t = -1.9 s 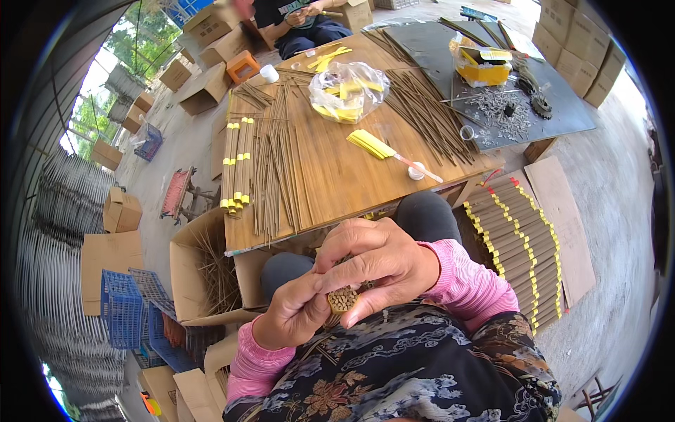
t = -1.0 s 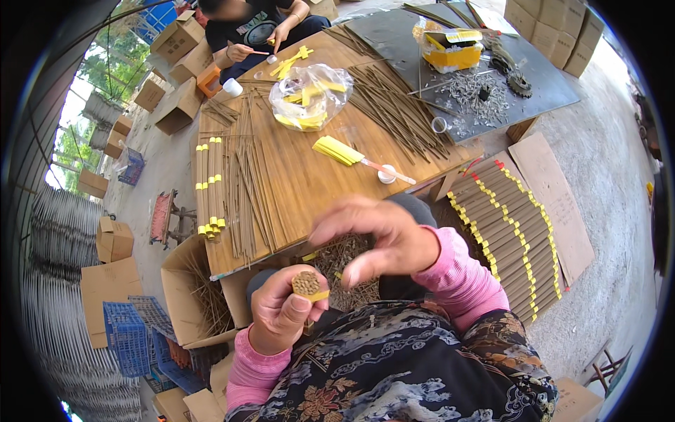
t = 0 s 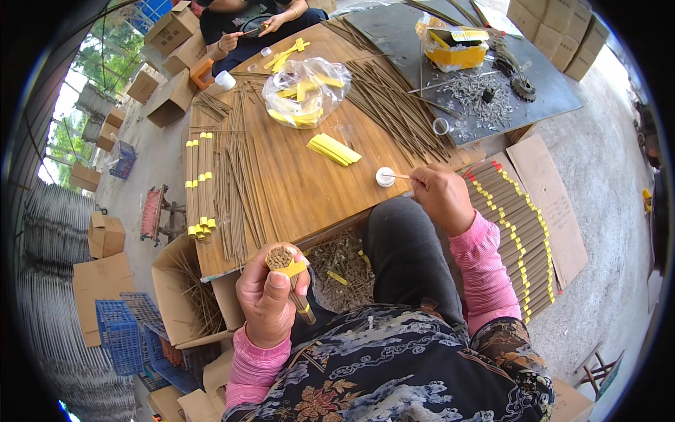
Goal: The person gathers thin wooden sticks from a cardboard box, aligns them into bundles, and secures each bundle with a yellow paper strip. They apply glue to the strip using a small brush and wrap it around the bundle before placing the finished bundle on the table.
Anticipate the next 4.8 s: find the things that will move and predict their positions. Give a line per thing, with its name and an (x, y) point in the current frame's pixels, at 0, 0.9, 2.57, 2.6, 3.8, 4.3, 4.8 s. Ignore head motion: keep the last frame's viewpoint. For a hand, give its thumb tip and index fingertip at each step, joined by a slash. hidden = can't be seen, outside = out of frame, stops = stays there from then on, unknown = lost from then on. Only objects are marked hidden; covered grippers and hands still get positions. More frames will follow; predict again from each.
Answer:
stick bundle with yellow paper bands: (293, 288) (291, 286) (250, 329) (250, 329) (256, 337) (251, 337) (249, 341)
flat wooden glue applicator: (403, 176) (402, 175) (271, 290) (271, 291) (268, 308) (274, 304) (268, 309)
left hand: (275, 277)/(292, 255) (271, 275)/(289, 251) (214, 302)/(237, 279) (214, 302)/(237, 279) (219, 311)/(243, 285) (211, 309)/(241, 288) (208, 314)/(236, 289)
right hand: (419, 182)/(420, 181) (416, 177)/(416, 177) (302, 296)/(287, 279) (302, 297)/(287, 279) (300, 297)/(291, 297) (308, 295)/(297, 296) (302, 296)/(293, 299)

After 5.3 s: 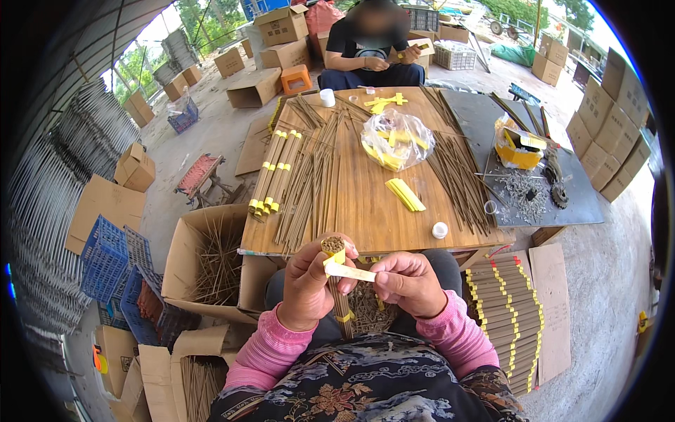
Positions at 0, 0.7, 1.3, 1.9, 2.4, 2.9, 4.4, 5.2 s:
stick bundle with yellow paper bands: (340, 292) (343, 291) (344, 275) (378, 260) (390, 282) (374, 304) (363, 292) (340, 276)
flat wooden glue applicator: (356, 273) (360, 265) (417, 232) (435, 222) (441, 227) stops
left hand: (320, 257)/(350, 248) (320, 252)/(350, 246) (312, 239)/(343, 234) (379, 240)/(383, 229) (392, 273)/(389, 257) (374, 291)/(397, 279) (349, 260)/(389, 245) (353, 250)/(354, 251)
right hand: (382, 277)/(370, 276) (380, 278)/(371, 264) (433, 250)/(429, 241) (443, 236)/(445, 229) (394, 279)/(387, 245) (387, 301)/(382, 266) (388, 265)/(373, 230) (336, 296)/(340, 279)

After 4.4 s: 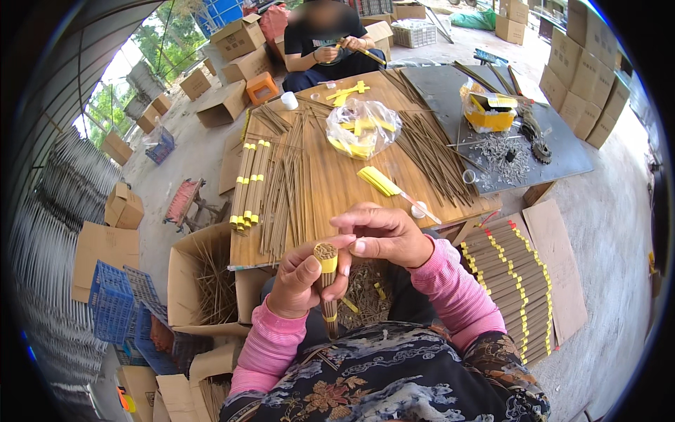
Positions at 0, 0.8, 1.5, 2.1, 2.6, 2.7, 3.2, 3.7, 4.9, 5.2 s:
stick bundle with yellow paper bands: (329, 290) (311, 277) (347, 239) (336, 235) (335, 224) (348, 224) (542, 290) (518, 360) hidden hidden
left hand: (307, 261)/(350, 239) (310, 250)/(313, 251) (299, 246)/(304, 216) (342, 274)/(347, 265) (357, 262)/(349, 253) (371, 272)/(363, 248) (403, 252)/(397, 229) (412, 243)/(406, 226) (272, 275)/(273, 268) (226, 330)/(223, 326)
right hand: (353, 258)/(332, 227) (315, 296)/(317, 279) (341, 239)/(337, 237) (374, 237)/(352, 238) (354, 297)/(348, 259) (360, 296)/(356, 255) (514, 312)/(518, 302) (496, 367)/(498, 368) (496, 273)/(494, 266) (435, 245)/(432, 239)

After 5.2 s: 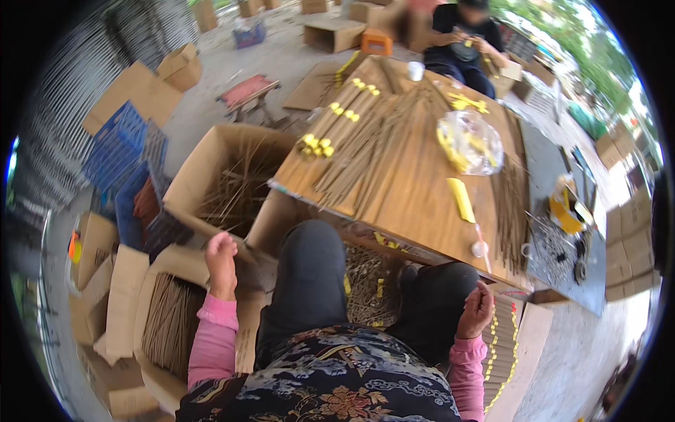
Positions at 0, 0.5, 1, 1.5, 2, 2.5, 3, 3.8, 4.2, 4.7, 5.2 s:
bunch of loose thin sticks: hidden hidden hidden hidden (214, 325) (203, 319) (186, 324) (125, 250) (296, 124) (423, 151) (404, 141)
left hand: (229, 240)/(228, 234) (191, 330)/(188, 327) (211, 334)/(204, 328) (218, 339)/(210, 328) (219, 341)/(214, 328) (211, 335)/(207, 325) (195, 333)/(194, 329) (88, 230)/(92, 234) (287, 79)/(284, 84) (454, 167)/(450, 157) (446, 147)/(439, 143)
right hand: (476, 291)/(477, 284) (474, 276)/(475, 268) (476, 275)/(476, 268) (476, 274)/(477, 268) (476, 275)/(477, 269) (476, 276)/(477, 270) (473, 276)/(474, 269) (459, 280)/(459, 274) (457, 274)/(457, 269) (414, 208)/(436, 179) (404, 222)/(413, 192)

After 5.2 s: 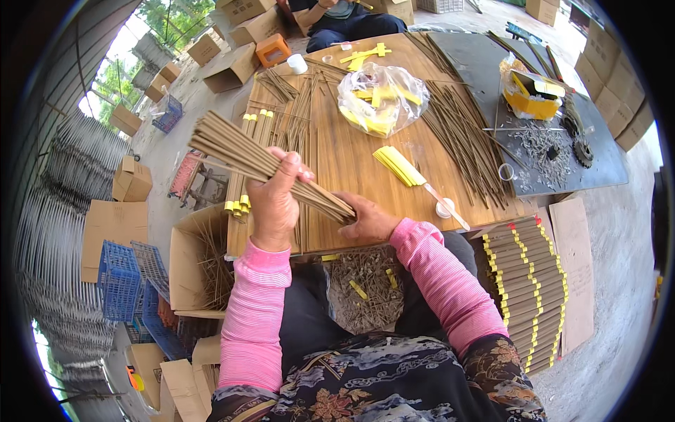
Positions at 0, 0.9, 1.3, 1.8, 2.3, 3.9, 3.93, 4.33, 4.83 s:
bunch of loose thin sticks: (274, 171) (294, 171) (291, 167) (279, 207) (284, 219) (272, 234) (273, 234) (286, 230) (288, 234)
left hand: (296, 157)/(288, 160) (323, 169)/(309, 153) (315, 159)/(301, 141) (244, 179)/(257, 156) (267, 202)/(268, 177) (255, 206)/(259, 203) (257, 206)/(261, 202) (276, 215)/(284, 201) (254, 206)/(256, 192)
right hand: (341, 232)/(334, 196) (333, 225)/(331, 183) (330, 220)/(332, 204) (327, 262)/(321, 262) (324, 256)/(311, 262) (300, 271)/(303, 262) (299, 273)/(301, 265) (307, 275)/(305, 267) (315, 284)/(313, 275)

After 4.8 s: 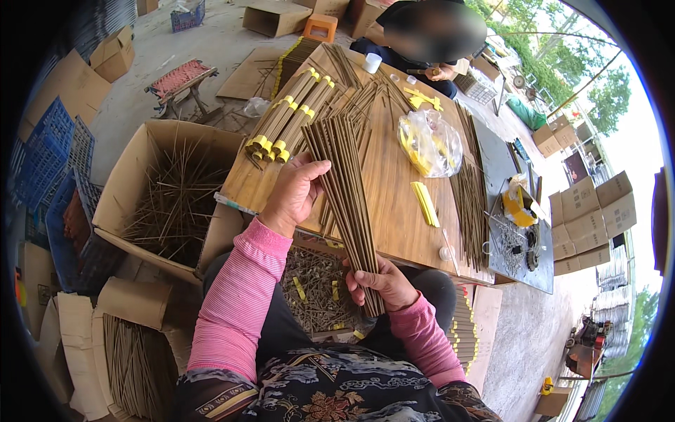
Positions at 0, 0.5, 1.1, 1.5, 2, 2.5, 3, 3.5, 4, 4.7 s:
bunch of loose thin sticks: (350, 213) (353, 213) (351, 214) (353, 214) (350, 223) (372, 208) (372, 176) (344, 201) (343, 206) (345, 210)
left hand: (325, 164)/(331, 152) (324, 166)/(300, 135) (310, 174)/(326, 153) (319, 166)/(328, 156) (225, 124)/(228, 120) (139, 176)/(142, 175) (242, 137)/(261, 140) (345, 195)/(364, 183) (333, 193)/(365, 179) (338, 191)/(362, 180)
right hand: (359, 274)/(346, 264) (359, 276)/(348, 264) (364, 276)/(351, 265) (375, 282)/(355, 270) (377, 296)/(352, 283) (389, 294)/(367, 276) (365, 256)/(350, 236) (362, 251)/(343, 252) (371, 248)/(345, 243) (366, 257)/(348, 238)

